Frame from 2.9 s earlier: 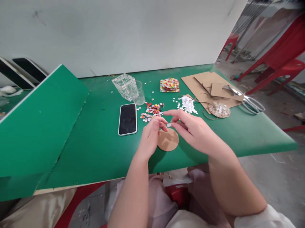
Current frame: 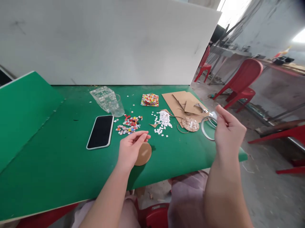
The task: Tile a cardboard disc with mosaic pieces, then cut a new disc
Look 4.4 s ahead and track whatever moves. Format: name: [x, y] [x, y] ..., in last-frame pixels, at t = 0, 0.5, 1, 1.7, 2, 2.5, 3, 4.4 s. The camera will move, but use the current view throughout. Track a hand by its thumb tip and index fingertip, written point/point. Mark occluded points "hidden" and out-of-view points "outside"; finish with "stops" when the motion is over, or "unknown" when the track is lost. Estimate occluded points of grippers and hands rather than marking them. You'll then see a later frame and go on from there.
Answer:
white tape roll: [210, 129] [206, 137] stops
left hand: [146, 133]/[146, 133] [143, 133]/[142, 132] [145, 134]/[147, 131] [151, 139]/[151, 133] [151, 141]/[150, 137] [151, 143]/[150, 138] [150, 143]/[150, 138] [150, 142]/[152, 137]
right hand: [219, 118]/[216, 108] [201, 129]/[201, 123] [148, 140]/[143, 138] [153, 138]/[150, 139] [153, 140]/[150, 142] [151, 141]/[149, 142] [151, 141]/[150, 142] [153, 141]/[152, 142]

